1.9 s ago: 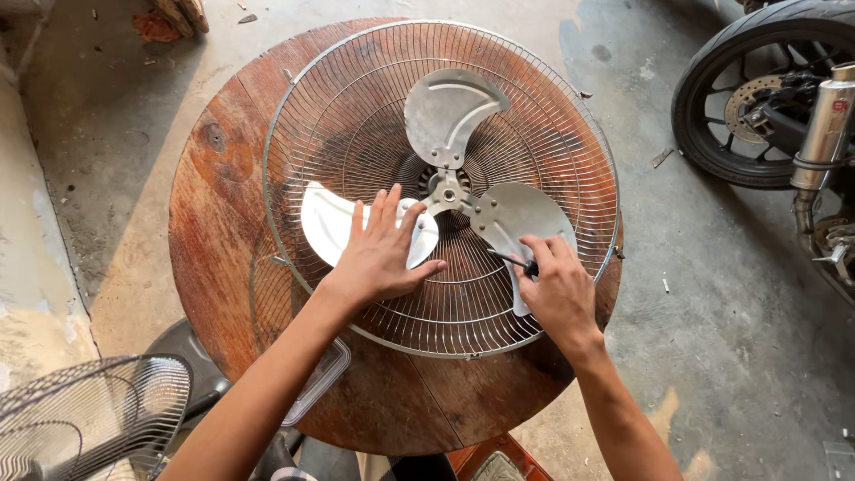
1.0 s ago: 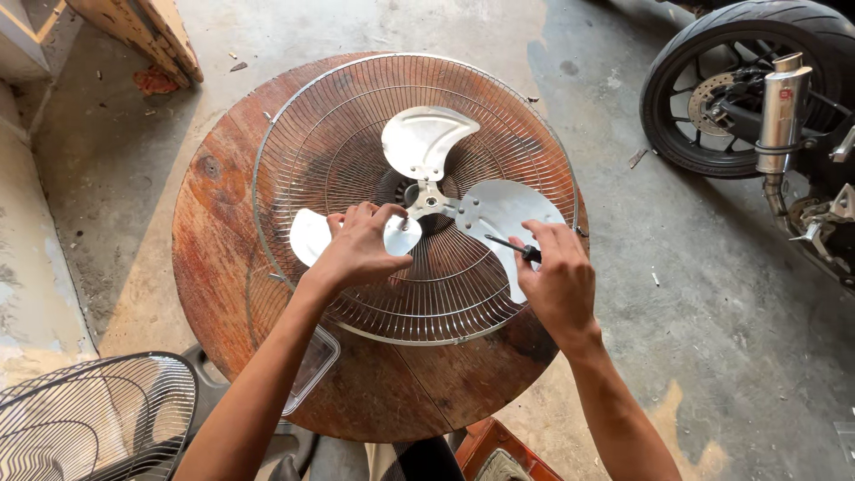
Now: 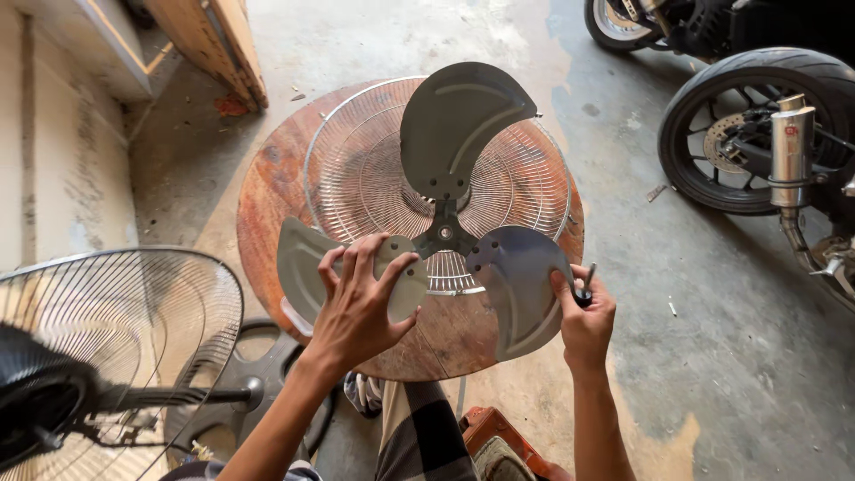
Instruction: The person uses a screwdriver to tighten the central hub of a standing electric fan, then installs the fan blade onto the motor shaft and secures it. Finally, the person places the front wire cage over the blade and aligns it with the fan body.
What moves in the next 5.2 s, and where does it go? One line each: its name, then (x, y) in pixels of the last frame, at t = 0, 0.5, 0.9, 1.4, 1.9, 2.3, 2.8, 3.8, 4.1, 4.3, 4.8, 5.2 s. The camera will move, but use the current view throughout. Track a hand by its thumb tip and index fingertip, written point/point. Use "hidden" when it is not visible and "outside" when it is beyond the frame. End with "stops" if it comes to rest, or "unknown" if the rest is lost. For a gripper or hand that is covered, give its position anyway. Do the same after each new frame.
three-bladed metal fan blade: (445, 232) (354, 324) (254, 405) outside outside outside outside outside outside outside outside outside
black-handled screwdriver: (584, 290) (533, 346) (452, 369) (345, 432) outside hidden hidden hidden (299, 458) (332, 426) (330, 444) outside
left hand: (415, 317)/(412, 255) (341, 394)/(282, 346) (230, 480)/(186, 467) outside outside outside outside outside outside outside outside outside
right hand: (557, 275)/(560, 269) (500, 328)/(501, 313) (422, 362)/(418, 347) (309, 434)/(314, 409) outside/(179, 479) outside outside outside (265, 466)/(266, 457) (305, 435)/(304, 435) (309, 460)/(300, 454) outside

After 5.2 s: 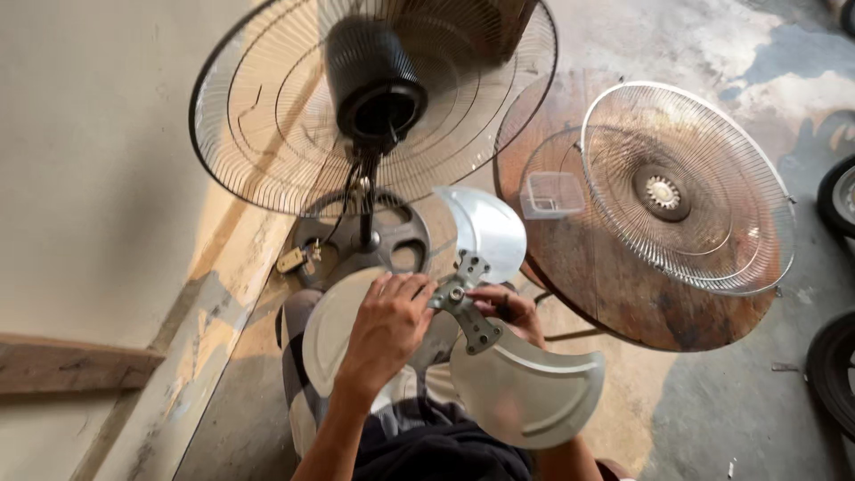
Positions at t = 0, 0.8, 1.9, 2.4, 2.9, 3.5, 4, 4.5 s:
three-bladed metal fan blade: (456, 295) (412, 273) (422, 229) (424, 194) (430, 170) (418, 159) stops
black-handled screwdriver: (504, 310) (488, 287) (464, 256) (461, 218) (459, 184) (446, 177) stops
left hand: (435, 312)/(433, 285) (389, 271)/(387, 280) (403, 234)/(388, 239) (399, 175)/(391, 183) (402, 219)/(391, 226) (428, 173)/(411, 132) (425, 162)/(421, 139) (424, 158)/(420, 130)
right hand: (482, 312)/(473, 295) (469, 280)/(469, 280) (429, 251)/(443, 222) (426, 209)/(421, 204) (429, 182)/(432, 174) (428, 176)/(426, 167) stops

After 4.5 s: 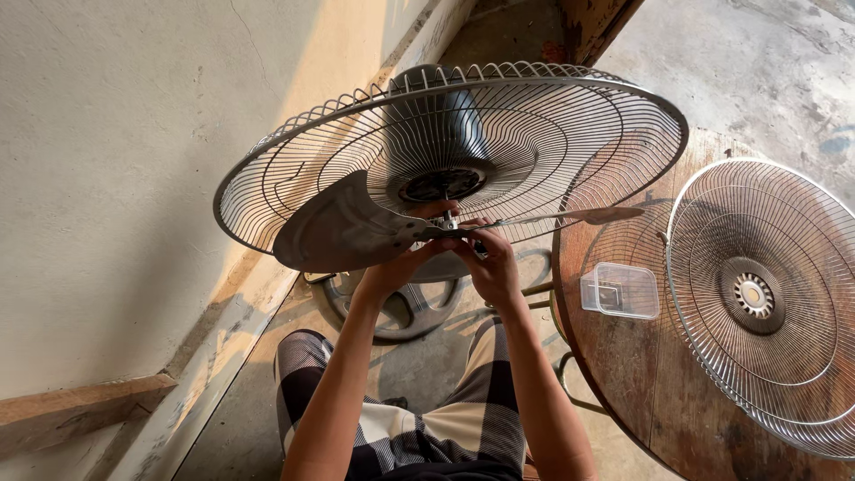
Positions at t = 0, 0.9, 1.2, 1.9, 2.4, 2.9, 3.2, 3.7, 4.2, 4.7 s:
three-bladed metal fan blade: (448, 228) (447, 219) (446, 218) (442, 220) (432, 224) (428, 228) (438, 225) stops
black-handled screwdriver: (478, 249) (468, 239) (471, 241) (478, 266) (465, 278) (447, 292) (476, 294) (467, 280) (475, 282) (466, 288)
left hand: (452, 242)/(452, 208) (443, 231)/(447, 209) (443, 230)/(447, 212) (433, 232)/(431, 210) (407, 259)/(407, 244) (412, 278)/(415, 265) (413, 277)/(415, 264) (431, 269)/(429, 239) stops
right hand: (451, 244)/(448, 239) (445, 234)/(442, 226) (445, 232)/(444, 224) (460, 238)/(459, 211) (450, 256)/(468, 217) (429, 278)/(441, 238) (457, 266)/(467, 234) (454, 260)/(469, 219) (461, 253)/(465, 220) (454, 264)/(472, 224)

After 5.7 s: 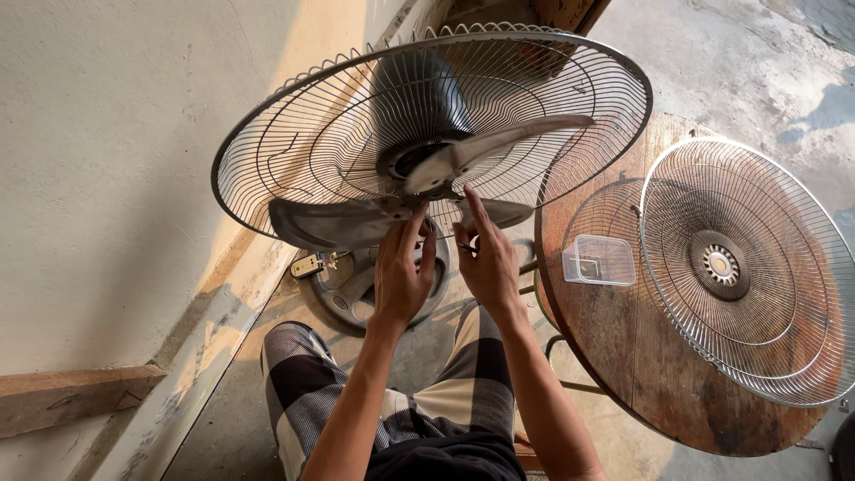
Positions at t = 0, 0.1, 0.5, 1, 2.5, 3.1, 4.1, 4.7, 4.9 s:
black-handled screwdriver: (469, 247) (460, 255) (466, 266) (467, 252) (471, 247) (456, 254) (467, 251) (460, 256) (461, 255)
right hand: (456, 234)/(472, 188) (444, 236)/(459, 193) (448, 240)/(449, 204) (452, 231)/(451, 192) (460, 227)/(463, 183) (442, 243)/(448, 198) (454, 224)/(452, 188) stops

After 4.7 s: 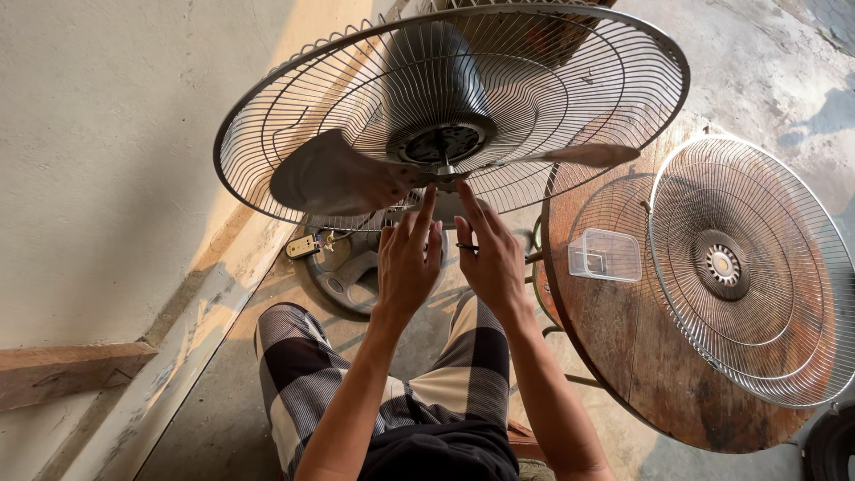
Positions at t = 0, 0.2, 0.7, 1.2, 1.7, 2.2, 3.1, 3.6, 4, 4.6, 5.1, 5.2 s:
black-handled screwdriver: (469, 247) (469, 247) (471, 246) (476, 232) (450, 248) (470, 239) (472, 245) (475, 253) (470, 256) (474, 241) stops
right hand: (458, 222)/(464, 183) (460, 223)/(466, 183) (456, 223)/(473, 179) (466, 207)/(472, 169) (439, 234)/(458, 189) (460, 215)/(473, 172) (464, 221)/(471, 180) (466, 233)/(472, 186) (459, 235)/(464, 193) (468, 224)/(479, 174) (457, 220)/(476, 182) (466, 215)/(474, 180)

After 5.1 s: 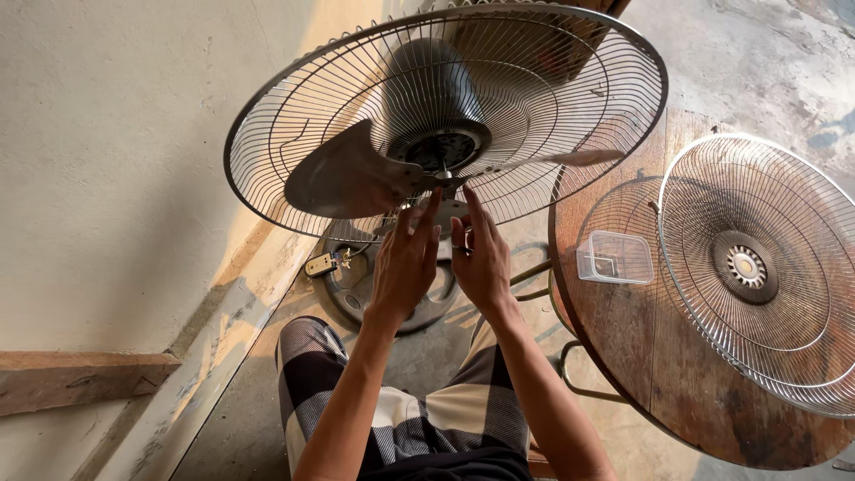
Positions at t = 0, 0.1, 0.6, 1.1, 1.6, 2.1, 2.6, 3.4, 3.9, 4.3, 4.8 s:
black-handled screwdriver: (462, 249) (466, 250) (468, 240) (458, 254) (466, 249) (463, 260) (459, 258) (460, 257) (473, 249) (480, 225) (484, 218)
left hand: (435, 230)/(434, 191) (435, 229)/(434, 188) (427, 229)/(423, 191) (426, 237)/(416, 206) (427, 244)/(414, 208) (428, 242)/(415, 207) (431, 243)/(418, 207) (427, 240)/(412, 202) (424, 230)/(413, 196) (435, 210)/(446, 183) (431, 200)/(445, 177)
right hand: (454, 225)/(470, 186) (461, 219)/(467, 184) (462, 215)/(471, 177) (447, 237)/(451, 198) (456, 228)/(471, 184) (447, 241)/(452, 199) (442, 241)/(461, 192) (446, 243)/(467, 191) (457, 224)/(462, 191) (459, 195)/(470, 182) (466, 190)/(471, 178)

